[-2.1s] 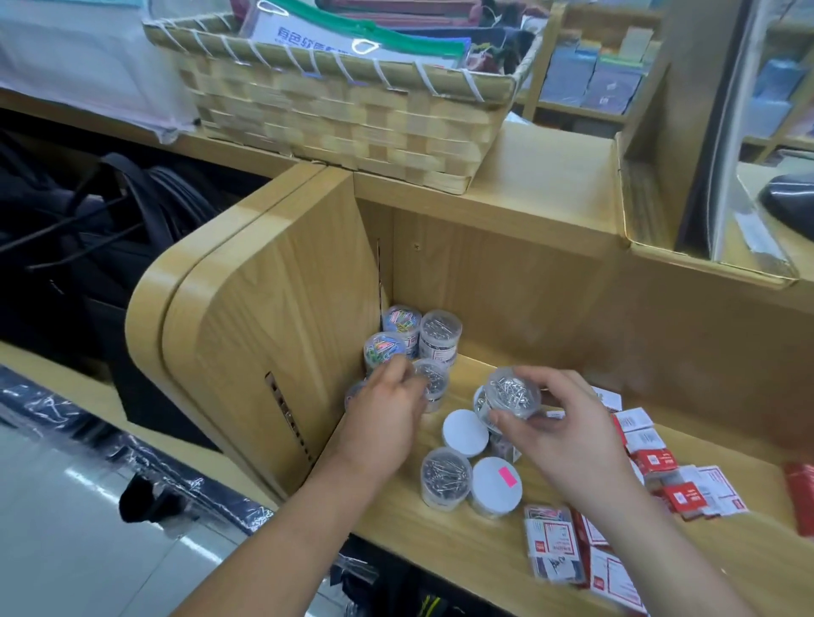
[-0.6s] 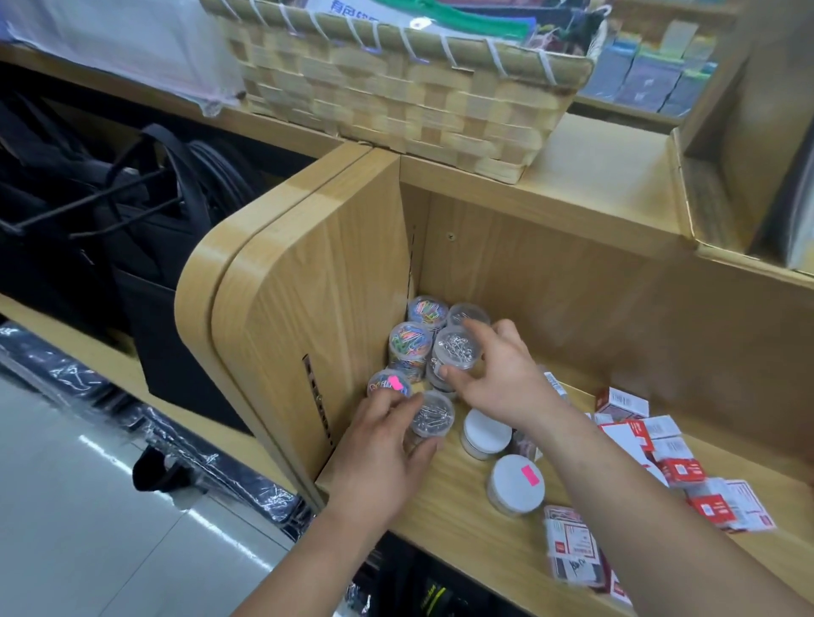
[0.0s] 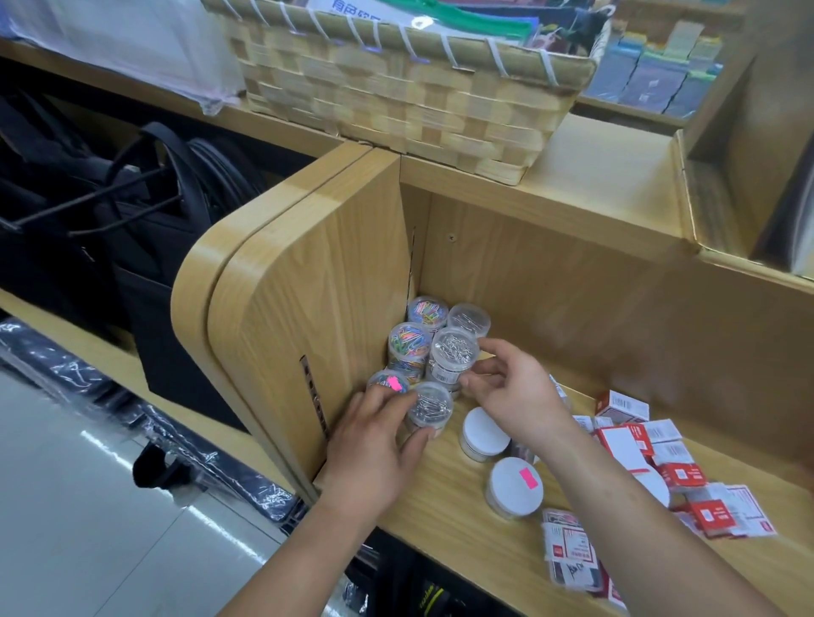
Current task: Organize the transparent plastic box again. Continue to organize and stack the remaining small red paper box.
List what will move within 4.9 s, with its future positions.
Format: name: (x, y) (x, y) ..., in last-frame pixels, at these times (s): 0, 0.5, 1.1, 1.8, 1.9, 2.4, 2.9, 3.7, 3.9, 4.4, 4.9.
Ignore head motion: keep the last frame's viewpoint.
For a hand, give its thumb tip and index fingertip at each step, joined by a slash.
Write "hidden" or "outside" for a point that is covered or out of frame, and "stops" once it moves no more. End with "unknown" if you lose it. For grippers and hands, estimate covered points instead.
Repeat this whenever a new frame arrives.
round tub with plain white lid: (485, 434) (487, 431) (473, 430) (488, 392) stops
white-lidded tub with pink sticker: (515, 486) (515, 486) (515, 486) (515, 486) (515, 485) (473, 474) (520, 390) (504, 348) stops
white-lidded tub with pink sticker: hidden (521, 405) (501, 367) stops
round tub with plain white lid: (651, 489) (651, 489) (651, 489) (651, 489) (651, 489) (651, 489) (651, 489) (651, 489) (651, 489) (659, 502) (630, 458)
left hand: (428, 430)/(414, 396) (487, 468)/(487, 446) (469, 471)/(477, 456) (525, 449)/(521, 425) (544, 505)/(527, 459) (487, 510)/(477, 456) (512, 433)/(505, 373) (521, 472)/(526, 449) (584, 495)/(579, 473) (637, 504)/(657, 488) (638, 482)/(639, 431)
right hand: (463, 375)/(470, 346) (541, 446)/(538, 432) (495, 392)/(489, 373) (555, 419)/(545, 405) (544, 417)/(539, 410) (514, 395)/(501, 364) (516, 405)/(522, 372) (578, 381)/(578, 374) (706, 465)/(709, 461) (721, 589)/(734, 582) (679, 569)/(715, 559)

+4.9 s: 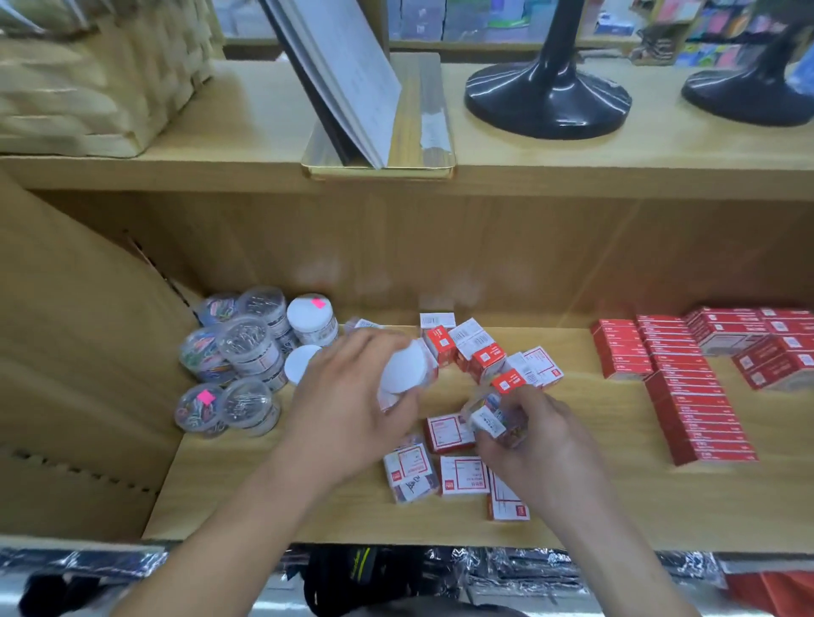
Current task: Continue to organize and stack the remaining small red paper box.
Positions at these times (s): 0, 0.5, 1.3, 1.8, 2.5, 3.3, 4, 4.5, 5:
round tub with plain white lid: (404, 371) (310, 354) (298, 352) stops
clear plastic box of coloured clips: (493, 419) (411, 397) (427, 369) (438, 368) (445, 365) (415, 388) (385, 393) (361, 362) (342, 340)
clear plastic box of coloured clips: (362, 328) (362, 328) (362, 328) (362, 332) (370, 373) (365, 400) (365, 381) (349, 383) (349, 329)
left hand: (413, 389)/(403, 346) (313, 376)/(300, 367) (363, 415)/(367, 373) (370, 384)/(381, 345) (361, 375)/(365, 353) (329, 398)/(341, 375) (367, 399)/(364, 375) (325, 385)/(314, 368) (333, 420)/(329, 385)
right hand: (478, 440)/(501, 418) (393, 418)/(410, 393) (411, 387)/(429, 367) (422, 392)/(449, 338) (424, 397)/(435, 340) (419, 339)/(440, 389) (376, 376)/(382, 381) (351, 401)/(352, 371) (341, 334)/(366, 310)

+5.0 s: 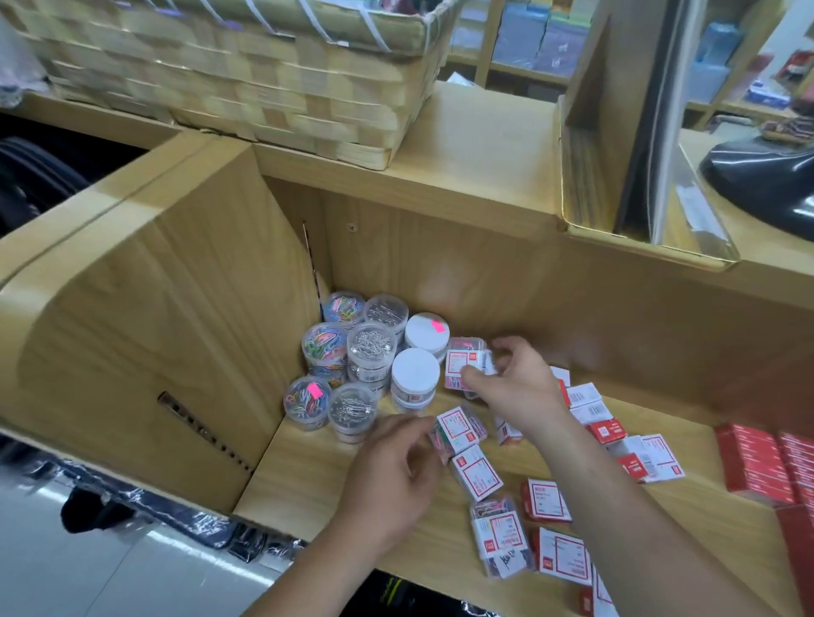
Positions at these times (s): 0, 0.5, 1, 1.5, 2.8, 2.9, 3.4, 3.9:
clear plastic box of coloured clips: (500, 537) (500, 537) (500, 537) (500, 537) (487, 493) (490, 495) (452, 447) (451, 412)
left hand: (439, 454)/(444, 418) (437, 465)/(438, 431) (438, 472)/(445, 429) (438, 471)/(435, 428) (490, 543)/(472, 451) (482, 524)/(469, 454) (447, 460)/(445, 451) (445, 444)/(442, 433)
right hand: (463, 367)/(487, 347) (473, 370)/(489, 350) (467, 375)/(462, 345) (467, 368)/(468, 353) (503, 522)/(503, 485) (511, 510)/(501, 478) (472, 456)/(477, 454) (469, 409)/(474, 432)

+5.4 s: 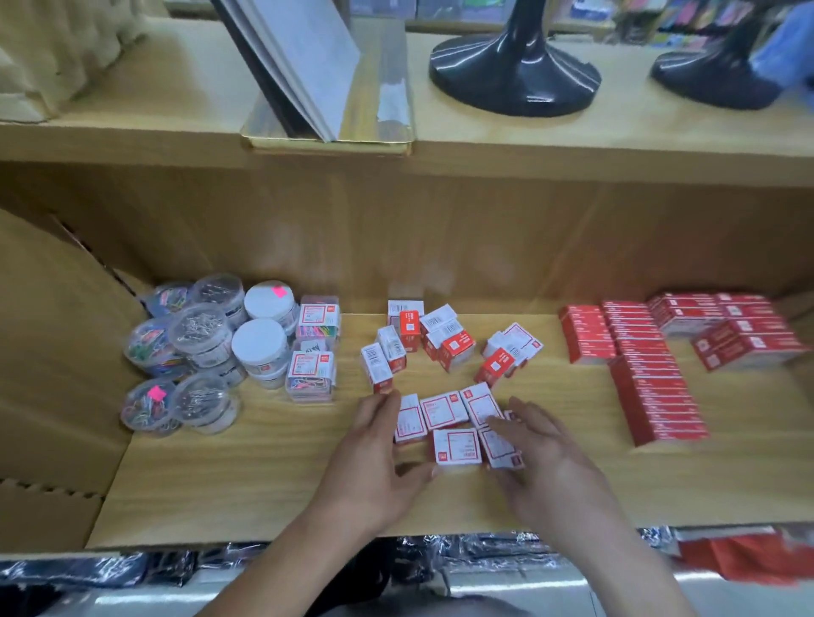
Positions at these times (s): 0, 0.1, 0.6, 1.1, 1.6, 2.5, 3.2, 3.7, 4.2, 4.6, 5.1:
small red and white paper box: (408, 419) (427, 417) (431, 432) stops
small red and white paper box: (443, 410) (459, 404) (464, 411) stops
small red and white paper box: (455, 447) (470, 441) (477, 459) stops
small red and white paper box: (499, 445) (511, 441) (525, 475) stops
small red and white paper box: (481, 405) (497, 400) (509, 428) stops
small red and white paper box: hidden (525, 416) (540, 423) stops
small red and white paper box: (406, 310) (406, 310) (406, 310) (406, 310) (422, 317) (411, 325) (457, 320) (439, 335) (442, 330) (424, 330) (437, 328)
small red and white paper box: (410, 328) (410, 328) (410, 328) (426, 353) (421, 362) (421, 362) (403, 339) (408, 342) (409, 346) (416, 350) (418, 348)
small red and white paper box: (376, 365) (376, 365) (396, 353) (412, 383) (406, 394) (392, 418) stops
small red and white paper box: (453, 345) (453, 345) (453, 343) (456, 359) (462, 376) stops
left hand: (438, 468)/(405, 384) (450, 462)/(420, 391) (441, 363)/(413, 301) (443, 384)/(419, 331) (405, 381)/(387, 350) (399, 333)/(402, 308) (430, 341)/(407, 336) (433, 356)/(406, 320) (405, 354)/(398, 329) (407, 342)/(403, 325) (420, 349)/(395, 320)
right hand: (494, 465)/(482, 406) (505, 463)/(494, 408) (456, 345)/(472, 306) (452, 367)/(434, 330) (415, 323)/(426, 308) (439, 327)/(421, 301) (471, 307)/(469, 296) (444, 322)/(436, 317) (454, 309)/(451, 313) (431, 325)/(428, 319) (431, 340)/(435, 312)

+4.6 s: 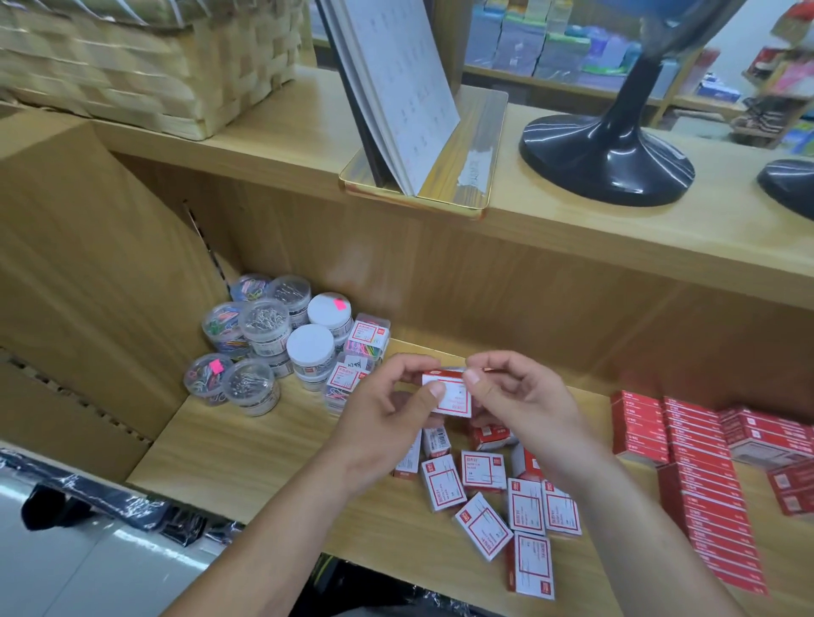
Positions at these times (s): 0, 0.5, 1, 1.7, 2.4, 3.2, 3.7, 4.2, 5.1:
small red and white paper box: (460, 377) (472, 378) (435, 344) (414, 343) stops
small red and white paper box: (446, 394) (449, 393) (434, 363) (411, 358) stops
small red and white paper box: (408, 455) (408, 455) (408, 455) (403, 443) (376, 419) (437, 393) (416, 379) (406, 371) (407, 370)
left hand: (441, 385)/(441, 367) (452, 394)/(434, 360) (410, 386)/(420, 372) (412, 462)/(410, 440) (357, 419)/(369, 405) (423, 416)/(417, 387) (381, 450)/(387, 442) (372, 463)/(377, 452) (411, 429)/(415, 417)
right hand: (466, 374)/(466, 368) (463, 388)/(474, 362) (440, 373)/(450, 342) (418, 373)/(426, 338) (424, 362)/(427, 348) (445, 394)/(432, 362) (409, 382)/(410, 359) (401, 379)/(407, 360) (445, 431)/(443, 404)

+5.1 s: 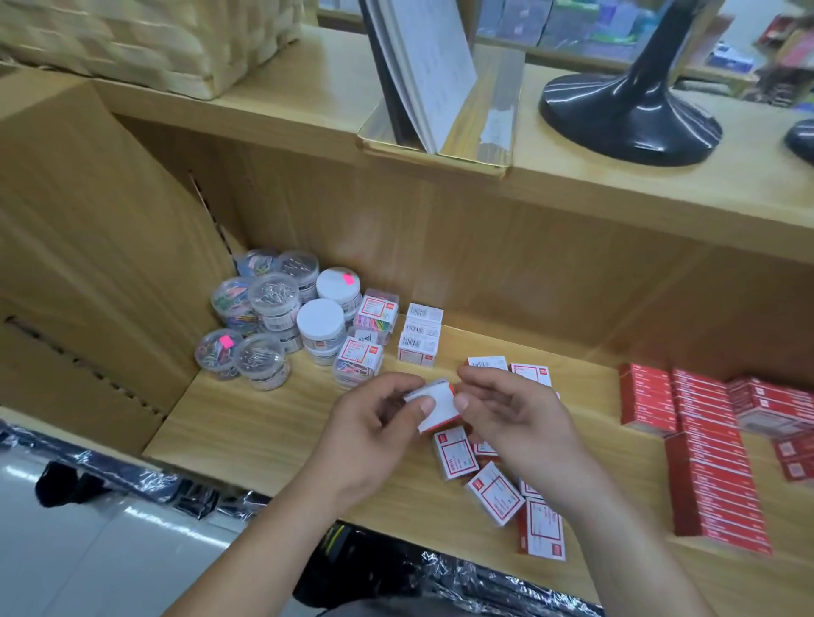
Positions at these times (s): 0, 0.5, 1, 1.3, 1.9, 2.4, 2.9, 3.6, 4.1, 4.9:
small red and white paper box: (454, 453) (454, 453) (454, 453) (454, 453) (454, 453) (454, 453) (454, 453) (459, 450) (410, 414) (407, 380)
small red and white paper box: (434, 406) (441, 402) (431, 400) (420, 387) (415, 363) stops
left hand: (424, 399)/(428, 388) (418, 406)/(418, 394) (428, 425)/(414, 383) (415, 406)/(400, 395) (381, 435)/(385, 420) (379, 427)/(388, 413) (375, 435)/(384, 415) (466, 479)/(470, 432) (398, 428)/(401, 373) (395, 428)/(387, 378)
right hand: (458, 401)/(457, 375) (461, 412)/(445, 383) (445, 407)/(446, 371) (425, 394)/(433, 365) (419, 378)/(416, 357) (413, 372)/(412, 341) (411, 372)/(419, 341) (494, 458)/(489, 448) (419, 429)/(410, 403) (413, 391)/(413, 403)

